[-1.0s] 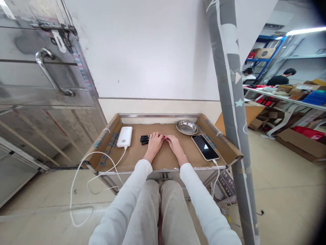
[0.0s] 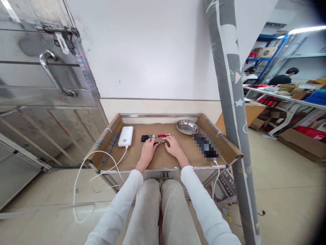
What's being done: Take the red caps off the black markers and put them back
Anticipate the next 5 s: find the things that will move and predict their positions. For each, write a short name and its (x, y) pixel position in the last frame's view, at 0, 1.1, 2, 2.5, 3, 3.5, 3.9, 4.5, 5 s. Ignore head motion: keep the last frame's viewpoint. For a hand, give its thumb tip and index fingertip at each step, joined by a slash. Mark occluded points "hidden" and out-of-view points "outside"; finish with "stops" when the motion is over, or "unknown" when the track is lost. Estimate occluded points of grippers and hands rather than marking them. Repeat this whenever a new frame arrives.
black marker: (145, 140) (145, 140) (145, 140) (147, 140) (151, 139) (162, 138) (164, 140) stops
left hand: (157, 144)/(158, 142) (162, 140)/(163, 139) (161, 140)/(163, 140) (152, 139)/(152, 138) (154, 140)/(153, 139) (163, 139)/(161, 135) (159, 137)/(159, 134) (157, 137)/(159, 134) (161, 141)/(163, 142)

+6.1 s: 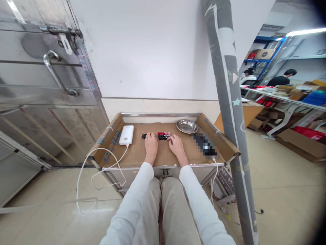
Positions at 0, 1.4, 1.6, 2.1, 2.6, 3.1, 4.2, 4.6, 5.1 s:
black marker: (149, 137) (163, 137) (163, 137) stops
left hand: (154, 138)/(156, 136) (161, 136)/(160, 132) (159, 135)/(159, 132) (157, 135)/(158, 133) (160, 138)/(162, 136) (161, 141)/(164, 141) (162, 141)/(162, 139) (152, 138)/(153, 133) (152, 137)/(153, 136)
right hand: (171, 141)/(167, 141) (168, 140)/(164, 136) (168, 141)/(165, 137) (170, 141)/(169, 139) (166, 145)/(167, 145) (172, 145)/(168, 142) (170, 140)/(166, 140) stops

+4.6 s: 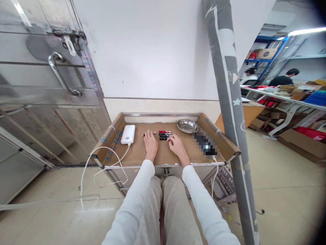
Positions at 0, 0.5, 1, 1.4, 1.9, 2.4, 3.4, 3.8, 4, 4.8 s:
black marker: (150, 134) (153, 135) (165, 138) stops
left hand: (153, 138)/(153, 133) (153, 137)/(154, 136) (166, 139)/(166, 134) (161, 136)/(160, 132) (163, 139)/(163, 138) (163, 142)/(165, 142) (153, 139)/(155, 137) (152, 140)/(152, 136) (152, 140)/(152, 136) (163, 142)/(163, 142)
right hand: (171, 142)/(166, 142) (170, 141)/(166, 137) (170, 141)/(166, 138) (169, 141)/(166, 138) (173, 138)/(170, 137) (168, 142)/(167, 140) (175, 140)/(173, 136) (176, 141)/(175, 138) (175, 140)/(174, 138) (170, 141)/(169, 141)

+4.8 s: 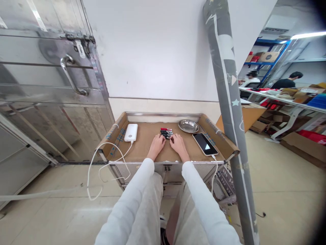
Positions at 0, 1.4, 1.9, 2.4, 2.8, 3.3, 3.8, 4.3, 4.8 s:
black marker: (167, 136) (167, 136) (167, 136) (167, 136) (168, 136) (167, 136) (168, 135) (169, 134) (156, 134)
black marker: (168, 138) (169, 137) (160, 134) (153, 134) stops
left hand: (165, 140)/(165, 140) (168, 140)/(168, 139) (163, 134)/(162, 134) (157, 135)/(159, 134) (163, 137)/(164, 137) (164, 137)/(166, 137) (165, 137)/(169, 134) (166, 137)/(166, 136) (156, 136)/(157, 135)
right hand: (172, 140)/(170, 140) (175, 135)/(174, 135) (171, 139)/(167, 129) (172, 138)/(170, 136) (171, 137)/(170, 137) (170, 137)/(169, 137) (171, 136)/(169, 136) (176, 134)/(174, 134) (171, 138)/(167, 129)

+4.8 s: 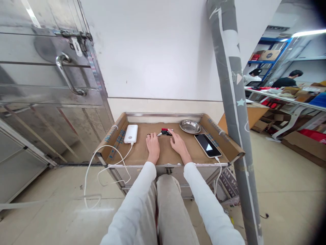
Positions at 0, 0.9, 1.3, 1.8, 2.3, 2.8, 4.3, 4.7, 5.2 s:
left hand: (157, 137)/(158, 136) (164, 138)/(166, 137) (164, 136)/(166, 135) (165, 136)/(167, 136) (166, 137)/(170, 135) (169, 138)/(170, 137) (158, 135)/(160, 134) (160, 145)/(161, 145) (166, 134)/(167, 133)
right hand: (173, 139)/(169, 130) (173, 137)/(171, 136) (172, 136)/(172, 135) (172, 135)/(171, 137) (170, 136)/(168, 138) (178, 134)/(174, 134) (176, 136)/(174, 136) (175, 136)/(173, 136) (172, 136)/(170, 136)

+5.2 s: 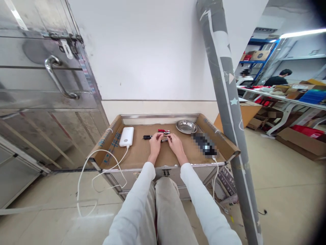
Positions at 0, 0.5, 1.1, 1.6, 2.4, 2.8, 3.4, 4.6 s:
black marker: (164, 132) (164, 132) (164, 132) (164, 132) (164, 132) (164, 133) (166, 134) (165, 140)
black marker: (164, 140) (164, 140) (165, 141) (163, 137) (150, 140) stops
left hand: (162, 135)/(163, 135) (162, 136)/(163, 135) (166, 142)/(166, 140) (162, 138)/(163, 136) (158, 141)/(159, 137) (161, 137)/(164, 136) (163, 136)/(166, 136) (165, 141)/(166, 140)

